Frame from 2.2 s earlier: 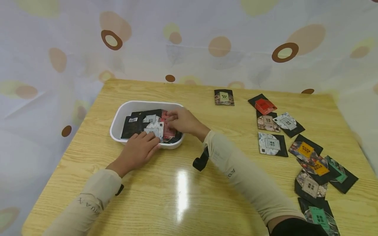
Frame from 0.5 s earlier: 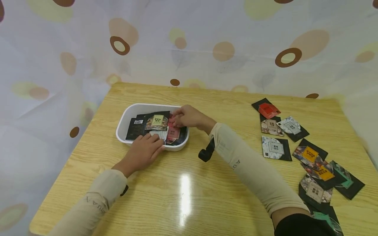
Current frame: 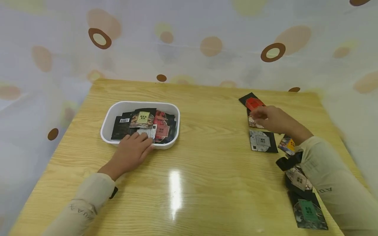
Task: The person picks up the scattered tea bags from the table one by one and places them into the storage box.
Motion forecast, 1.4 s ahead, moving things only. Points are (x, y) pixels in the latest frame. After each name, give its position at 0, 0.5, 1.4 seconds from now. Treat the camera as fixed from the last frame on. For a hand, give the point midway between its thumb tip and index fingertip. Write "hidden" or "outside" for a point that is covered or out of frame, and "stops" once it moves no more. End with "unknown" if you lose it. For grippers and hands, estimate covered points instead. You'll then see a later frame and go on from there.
black tea bag with white label: (263, 142) (230, 136) (166, 124)

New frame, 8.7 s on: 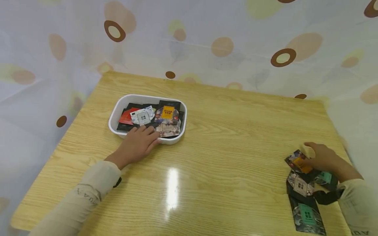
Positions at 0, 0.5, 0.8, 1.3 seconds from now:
black tea bag with orange label: (297, 147) (293, 138) (246, 113) (157, 108)

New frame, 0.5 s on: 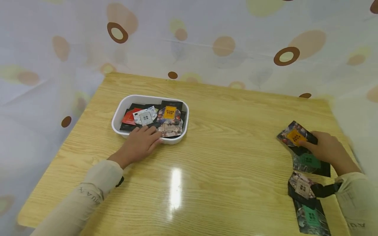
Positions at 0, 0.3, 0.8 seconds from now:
black tea bag with orange label: (297, 138) (248, 113) (159, 108)
right hand: (299, 140) (255, 118) (170, 111)

